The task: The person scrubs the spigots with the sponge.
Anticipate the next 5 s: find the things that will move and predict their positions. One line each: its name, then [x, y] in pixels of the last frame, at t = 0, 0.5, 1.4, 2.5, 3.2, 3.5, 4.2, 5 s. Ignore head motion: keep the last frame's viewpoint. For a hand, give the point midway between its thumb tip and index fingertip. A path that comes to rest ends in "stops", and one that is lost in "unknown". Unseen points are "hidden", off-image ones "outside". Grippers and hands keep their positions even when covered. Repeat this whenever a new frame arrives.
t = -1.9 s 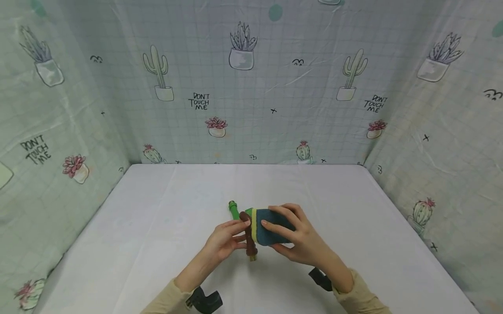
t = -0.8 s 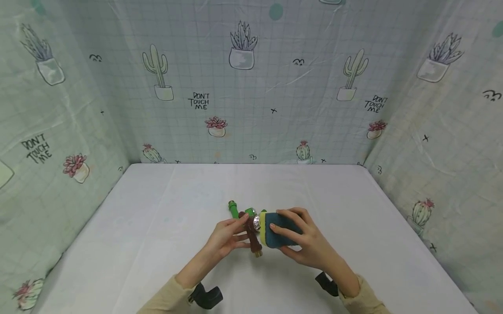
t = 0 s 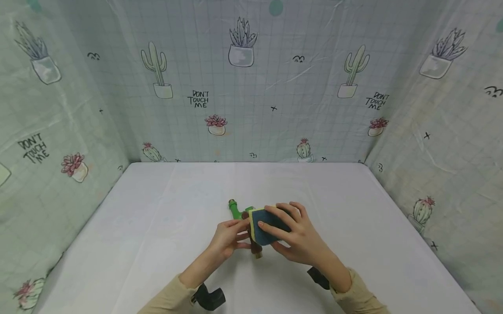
blue and yellow sponge: [270, 226] [281, 223] [298, 225] [297, 224] [301, 226] [302, 227] [300, 228] [297, 229]
brown spigot: [253, 242] [247, 233] [203, 203] [200, 207] stops
left hand: [249, 221] [239, 216] [196, 196] [184, 207] [219, 212] [240, 219] [247, 225] [246, 212]
right hand: [263, 235] [273, 231] [290, 232] [290, 230] [293, 232] [293, 233] [292, 234] [289, 235]

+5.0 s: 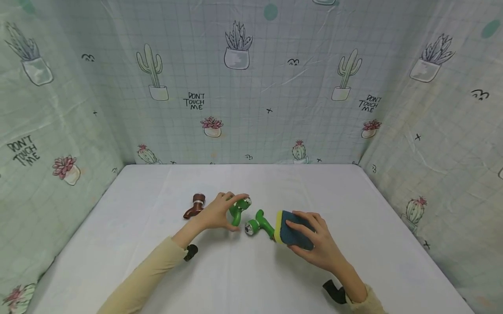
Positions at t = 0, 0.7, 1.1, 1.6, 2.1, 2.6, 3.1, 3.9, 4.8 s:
blue and yellow sponge: [294, 229] [277, 222] [278, 218] [282, 218] [280, 220] [270, 228] [270, 229] [283, 216] [267, 229]
green spigot: [237, 209] [244, 210] [247, 215] [251, 227] [253, 231] [249, 223] [249, 220] [256, 227] [247, 229]
left hand: [242, 214] [239, 203] [241, 209] [243, 210] [244, 215] [241, 212] [240, 212] [242, 218] [245, 221]
right hand: [286, 235] [268, 230] [269, 226] [273, 225] [272, 227] [261, 237] [262, 237] [273, 222] [261, 237]

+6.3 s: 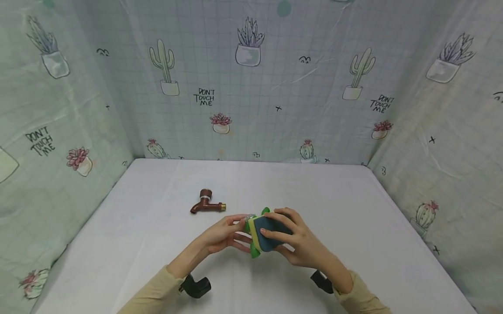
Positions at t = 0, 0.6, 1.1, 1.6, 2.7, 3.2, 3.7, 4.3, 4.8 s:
blue and yellow sponge: [269, 233] [291, 221] [281, 226] [282, 225] [287, 224] [284, 224] [291, 224] [287, 227] [284, 230]
left hand: [250, 222] [247, 219] [246, 216] [247, 218] [246, 213] [249, 214] [246, 216] [239, 207] [241, 209]
right hand: [264, 241] [284, 230] [275, 236] [277, 236] [280, 231] [277, 234] [283, 232] [279, 236] [276, 238]

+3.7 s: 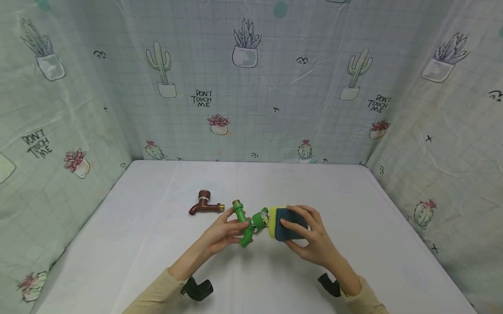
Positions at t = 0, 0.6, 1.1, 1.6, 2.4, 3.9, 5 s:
blue and yellow sponge: [288, 224] [285, 227] [282, 230] [280, 230] [272, 225] [272, 225] [285, 226]
green spigot: [247, 224] [253, 224] [256, 225] [257, 224] [250, 225] [249, 224] [259, 220]
left hand: [244, 216] [237, 208] [239, 210] [240, 211] [247, 221] stops
right hand: [280, 232] [277, 235] [274, 238] [269, 237] [264, 234] [263, 234] [275, 235]

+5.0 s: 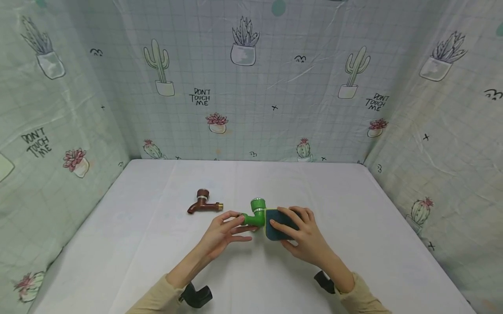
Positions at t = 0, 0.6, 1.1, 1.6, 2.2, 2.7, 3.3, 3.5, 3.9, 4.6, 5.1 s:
blue and yellow sponge: [283, 224] [274, 223] [278, 223] [285, 222] [287, 220] [284, 220] [292, 213] [286, 215] [282, 213] [281, 212] [288, 214]
left hand: [242, 219] [247, 218] [238, 206] [231, 203] [230, 203] [235, 207] [235, 207] [237, 206] [245, 211] [240, 207] [239, 208]
right hand: [273, 233] [264, 232] [269, 231] [275, 230] [277, 227] [273, 226] [283, 220] [279, 223] [272, 220] [274, 220] [282, 222]

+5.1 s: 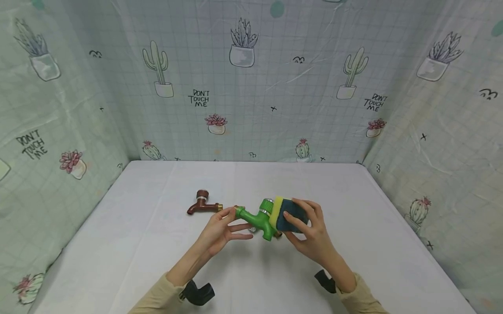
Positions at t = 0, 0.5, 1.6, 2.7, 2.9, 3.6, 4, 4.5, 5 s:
blue and yellow sponge: [288, 215] [288, 218] [282, 218] [278, 221] [280, 221] [278, 221] [273, 220] [278, 217] [286, 215]
green spigot: [261, 220] [260, 223] [257, 227] [256, 232] [257, 233] [255, 233] [253, 234] [257, 236] [256, 237]
left hand: [239, 209] [239, 211] [260, 231] [260, 233] [257, 233] [256, 238] [255, 238] [252, 237] [251, 237]
right hand: [282, 223] [283, 227] [275, 228] [271, 229] [273, 230] [269, 231] [265, 230] [272, 228] [278, 226]

